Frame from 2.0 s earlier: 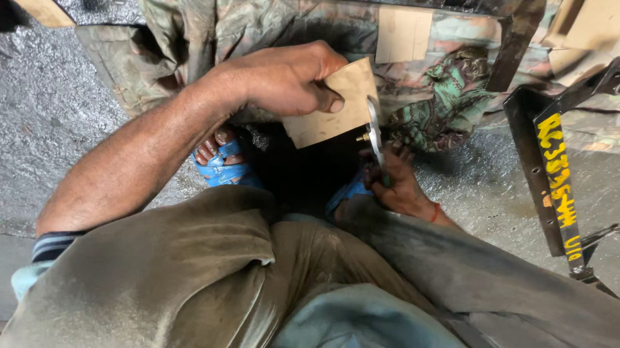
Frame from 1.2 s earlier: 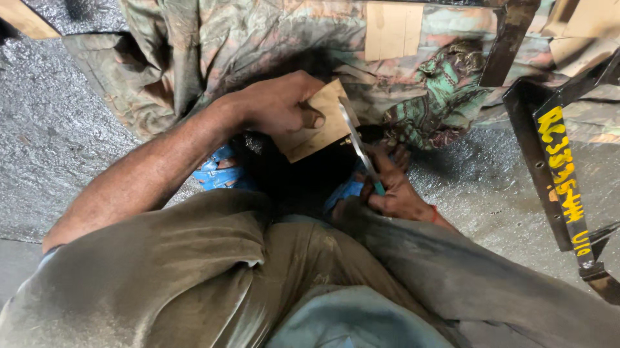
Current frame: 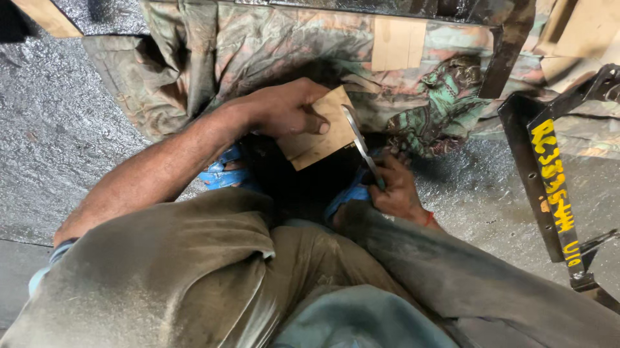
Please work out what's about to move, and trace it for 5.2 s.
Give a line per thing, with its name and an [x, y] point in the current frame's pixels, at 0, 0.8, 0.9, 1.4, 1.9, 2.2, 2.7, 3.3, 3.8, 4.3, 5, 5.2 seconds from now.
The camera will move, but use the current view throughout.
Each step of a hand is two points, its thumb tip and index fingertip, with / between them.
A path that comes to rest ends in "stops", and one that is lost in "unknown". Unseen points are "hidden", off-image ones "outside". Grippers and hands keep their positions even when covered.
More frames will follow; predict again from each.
green-handled tin snips: [361, 145] [372, 153] [372, 155] [356, 131] hidden hidden hidden [376, 118] stops
slit tan cardboard piece: [322, 130] [333, 142] [332, 144] [319, 138] [297, 131] [311, 30] [327, 30] [361, 36] [345, 21] [319, 24] [291, 78] [290, 73]
left hand: [326, 130]/[332, 119] [335, 140]/[339, 134] [334, 142]/[338, 136] [322, 133]/[327, 122] [278, 124]/[311, 58] [287, 80]/[292, 49] [286, 69]/[274, 72] [295, 66]/[303, 56] [315, 58]/[311, 43] [314, 88]/[306, 68] [288, 77]/[309, 52] [282, 80]/[305, 51]
right hand: [374, 186]/[368, 170] [365, 184]/[371, 167] [369, 182]/[380, 158] [370, 159]/[366, 139] [330, 130]/[327, 90] [337, 68]/[338, 53] [336, 71]/[357, 70] [346, 77]/[355, 68] [332, 81]/[338, 69] [337, 55]/[346, 43] [316, 113]/[305, 95] [302, 97]/[300, 85]

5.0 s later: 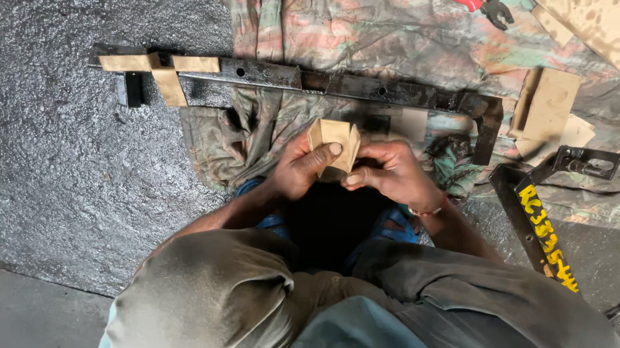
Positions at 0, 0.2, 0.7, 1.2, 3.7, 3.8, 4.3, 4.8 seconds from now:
slit tan cardboard piece: [334, 147] [331, 144] [329, 150] [333, 90] [326, 103] [327, 102] [318, 104] [327, 109]
left hand: [334, 145]/[349, 130] [328, 148]/[344, 130] [337, 159]/[342, 132] [284, 46]/[308, 19] [306, 108]/[319, 99] [306, 108]/[319, 100] [312, 110]/[317, 100] [310, 117]/[321, 105]
right hand: [351, 173]/[343, 160] [337, 162]/[336, 153] [338, 183]/[344, 158] [343, 120]/[342, 97] [316, 93]/[346, 101] [316, 98]/[342, 102] [312, 117]/[328, 110] [333, 102]/[333, 109]

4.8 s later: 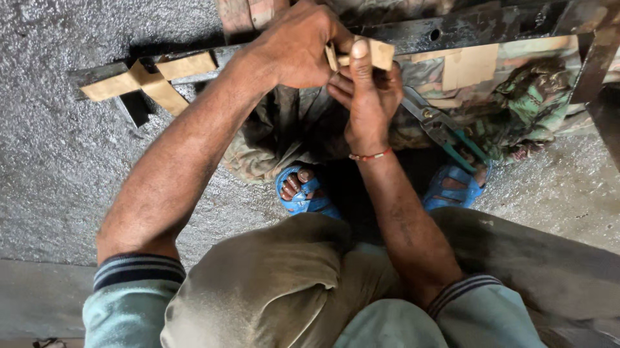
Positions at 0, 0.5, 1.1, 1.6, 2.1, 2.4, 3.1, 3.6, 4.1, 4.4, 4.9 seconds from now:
slit tan cardboard piece: [355, 58] [359, 47] [348, 57] [339, 61] [343, 50] [342, 99] [325, 132] [286, 137] [266, 171] [263, 135] [233, 134]
left hand: [334, 73]/[345, 53] [329, 70]/[333, 59] [330, 84]/[334, 54] [314, 77]/[328, 57] [325, 78]/[348, 21] [323, 105]/[326, 73] [290, 121]/[297, 92] [251, 129]/[263, 102] [226, 138]/[234, 104] [229, 137]/[247, 96] [202, 127]/[233, 100]
right hand: [362, 50]/[361, 53] [378, 29]/[364, 43] [372, 35]/[361, 47] [372, 36]/[357, 55] [388, 21]/[390, 18] [404, 43]/[401, 38] [386, 116]/[334, 93] [351, 134]/[308, 123] [319, 175]/[287, 153] [291, 136]/[283, 112] [271, 139]/[261, 124]

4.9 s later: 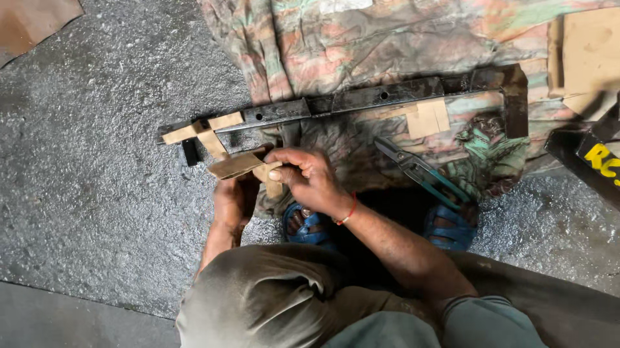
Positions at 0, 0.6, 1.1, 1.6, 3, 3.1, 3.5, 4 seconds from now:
slit tan cardboard piece: [250, 168] [276, 182] [285, 158] [314, 115] [332, 116] [333, 116] [334, 117] [331, 121]
left hand: [229, 163]/[254, 149] [277, 187]/[277, 172] [294, 168]/[289, 142] [320, 123]/[312, 105] [340, 129]/[337, 95] [335, 134]/[335, 96] [333, 165]/[330, 97] [403, 111]/[418, 66]
right hand: [275, 171]/[268, 159] [291, 183]/[283, 173] [294, 162]/[291, 150] [343, 119]/[337, 96] [423, 125]/[458, 103] [421, 125]/[460, 99] [422, 117]/[446, 111] [435, 122]/[436, 118]

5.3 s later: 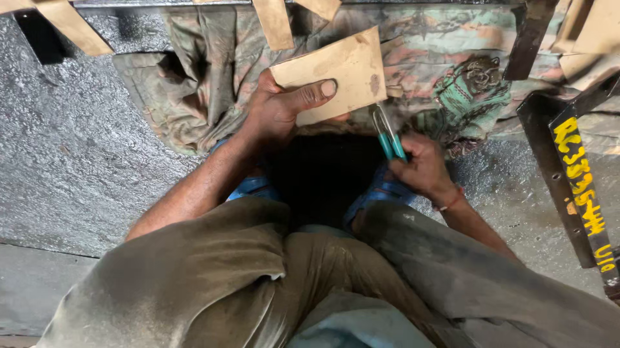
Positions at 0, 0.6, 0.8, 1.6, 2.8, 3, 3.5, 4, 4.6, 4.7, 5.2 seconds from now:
green-handled tin snips: [385, 124] [405, 150] [410, 151] [405, 149] [402, 139] [410, 138] [405, 136] [408, 117] [417, 168] stops
slit tan cardboard piece: [334, 75] [366, 72] [369, 69] [380, 89] [390, 88] [396, 98] [389, 103] [376, 120] [394, 92] [422, 69] [416, 72]
left hand: [329, 88]/[337, 71] [356, 82]/[369, 60] [362, 80]/[375, 55] [372, 98]/[386, 79] [379, 103]/[392, 86] [384, 107]/[396, 92] [382, 117]/[392, 103] [374, 124]/[380, 116] [371, 112]/[384, 22] [376, 108]/[385, 56] [364, 89]/[353, 80]
right hand: [389, 162]/[391, 154] [406, 213]/[393, 187] [409, 215]/[409, 210] [389, 202]/[390, 185] [392, 182]/[389, 179] [393, 190]/[392, 189] [391, 181]/[390, 179] [394, 169]/[391, 166] [397, 122]/[391, 112] [405, 108]/[399, 101] [396, 101]/[395, 97]

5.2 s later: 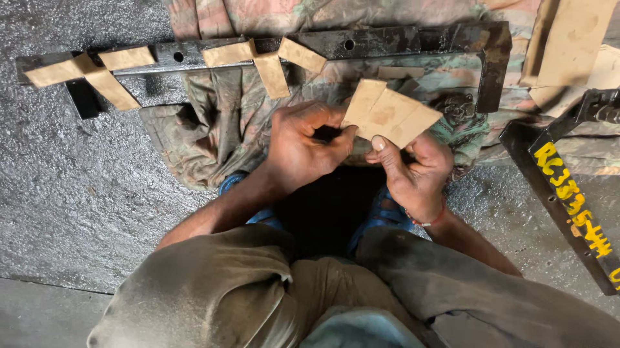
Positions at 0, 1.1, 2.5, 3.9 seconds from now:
slit tan cardboard piece: [389, 114] [393, 110] [318, 138] [437, 54]
left hand: [351, 128]/[340, 122] [360, 118]/[352, 119] [318, 136]/[333, 121] [458, 8]/[441, 30]
right hand: [381, 137]/[379, 134] [368, 146]/[362, 134] [335, 164]/[327, 150] [406, 78]/[432, 43]

